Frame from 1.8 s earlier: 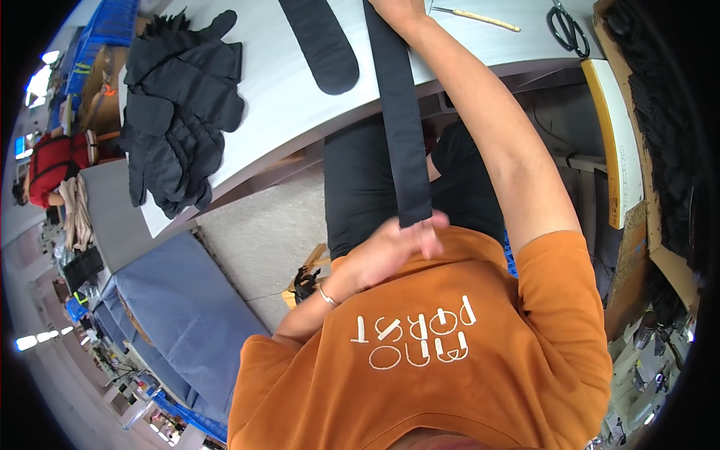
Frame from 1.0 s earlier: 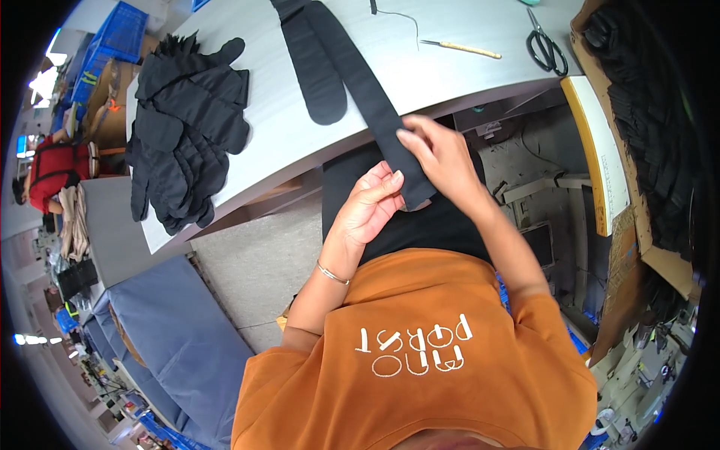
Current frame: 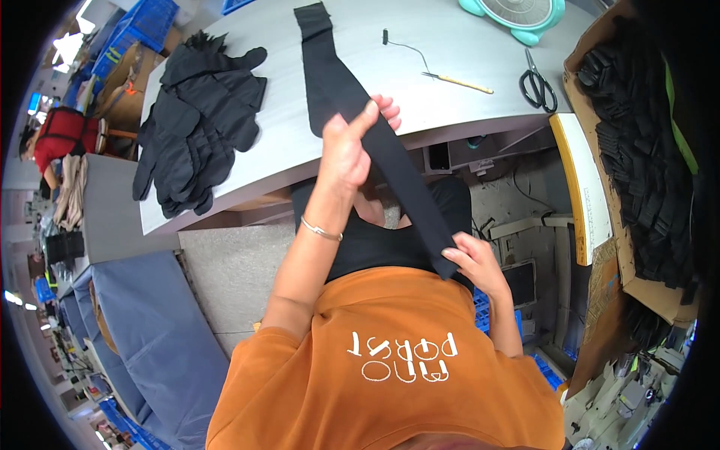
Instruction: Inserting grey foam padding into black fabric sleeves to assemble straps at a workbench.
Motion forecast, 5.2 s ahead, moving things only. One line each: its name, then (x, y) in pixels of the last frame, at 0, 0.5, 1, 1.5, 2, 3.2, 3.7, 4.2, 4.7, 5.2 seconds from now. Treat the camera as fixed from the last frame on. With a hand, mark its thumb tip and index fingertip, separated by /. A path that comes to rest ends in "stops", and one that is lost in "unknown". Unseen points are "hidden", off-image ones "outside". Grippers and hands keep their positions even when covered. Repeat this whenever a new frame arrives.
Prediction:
padded black fabric strap: (388, 152) (439, 214) (432, 211) (353, 146) (377, 151) (398, 161) (386, 165) (400, 178) (397, 163) (401, 171)
wooden-handled awl: (459, 82) (459, 82) (459, 82) (450, 82) hidden (511, 189) (475, 174) (442, 163) (476, 181) (511, 203)
left hand: (377, 106)/(384, 102) (410, 146)/(420, 128) (432, 197)/(425, 185) (325, 108)/(330, 95) (362, 124)/(370, 115) (409, 157)/(413, 144) (385, 126)/(400, 121) (413, 160)/(417, 129) (402, 153)/(408, 141) (405, 160)/(412, 152)
right hand: (447, 251)/(451, 254) (485, 232)/(491, 213) (442, 174)/(441, 178) (450, 80)/(456, 70) (420, 130)/(411, 109) (436, 157)/(432, 143) (411, 160)/(415, 145) (423, 157)/(424, 137) (432, 165)/(424, 144) (437, 167)/(429, 156)

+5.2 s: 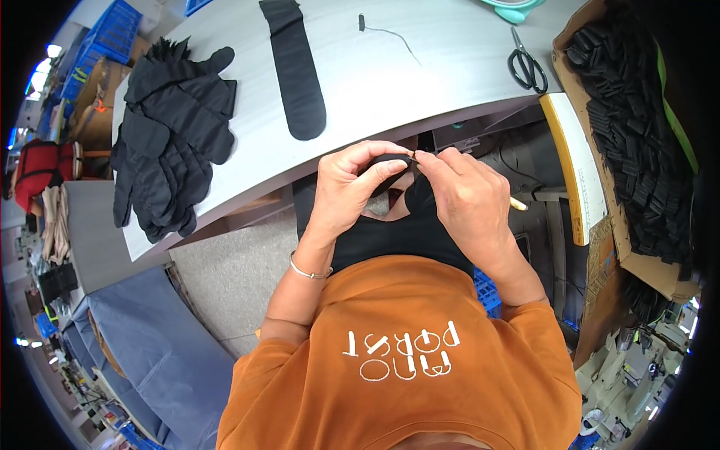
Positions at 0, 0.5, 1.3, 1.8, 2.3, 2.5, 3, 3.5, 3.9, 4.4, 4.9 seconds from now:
padded black fabric strap: (394, 174) (396, 187) (368, 108) (374, 127) (382, 137) (394, 127) (392, 134) (409, 132) (403, 119) (402, 122) (381, 134)
wooden-handled awl: (514, 202) hidden hidden (424, 178) (449, 222) (455, 225) hidden hidden hidden (466, 217) (489, 197)
left hand: (397, 162)/(404, 152) (400, 163)/(402, 153) outside (389, 57)/(353, 33) (387, 72)/(357, 46) (398, 164)/(378, 144) (420, 204)/(413, 202) (433, 173)/(438, 172) (438, 154)/(442, 153) (449, 165)/(453, 164) (410, 142)/(423, 140)
right hand: (433, 167)/(424, 156) (419, 165)/(419, 154) (398, 174)/(399, 177) (397, 185)/(401, 190) (418, 207)/(422, 216) (428, 205)/(427, 214) (426, 209)/(433, 215) (474, 200)/(468, 201) (479, 200)/(484, 194) (463, 186)/(461, 177) (462, 186)/(464, 170)

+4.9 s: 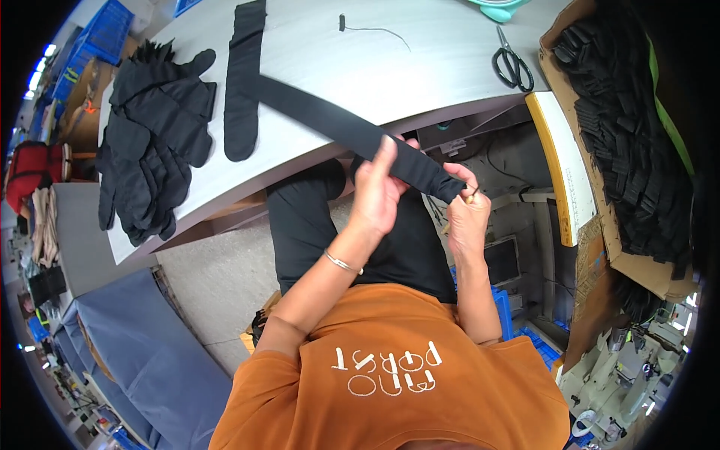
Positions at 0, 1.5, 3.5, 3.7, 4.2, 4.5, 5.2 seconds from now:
padded black fabric strap: (358, 135) (389, 157) (464, 330) hidden hidden hidden hidden
wooden-handled awl: (470, 198) (474, 228) hidden hidden (420, 59) (430, 55) (430, 55)
left hand: (387, 142)/(401, 141) (438, 196)/(438, 182) unknown
right hand: (442, 187)/(444, 171) (443, 226)/(441, 220) (441, 310)/(444, 308) (469, 220)/(475, 207) (408, 57)/(406, 41) (558, 74)/(561, 65) (504, 145)/(503, 138)

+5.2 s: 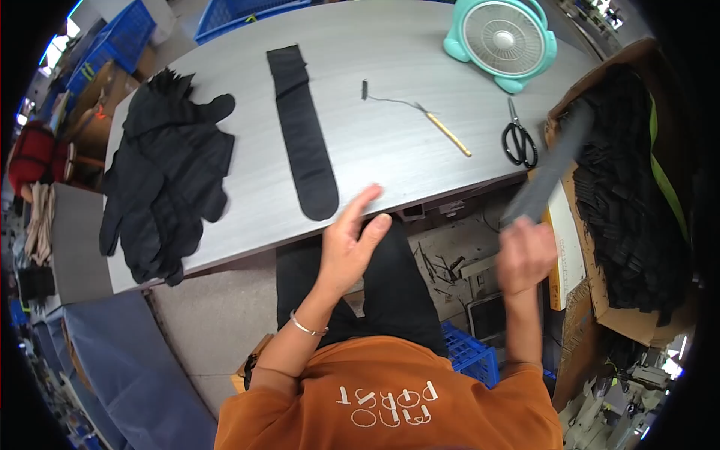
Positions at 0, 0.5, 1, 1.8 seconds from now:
grey foam padding strip: (548, 171) (333, 210) (349, 215) (366, 229)
small black fabric scrap with thread: (364, 90) (364, 90) (364, 90) (463, 265)
left hand: (384, 218)/(380, 192) (322, 183)/(326, 173) (341, 197)/(346, 184) (367, 215)/(371, 202)
right hand: (509, 235)/(510, 232) (427, 299)/(421, 295) (365, 114)/(381, 85) (462, 283)/(464, 272)

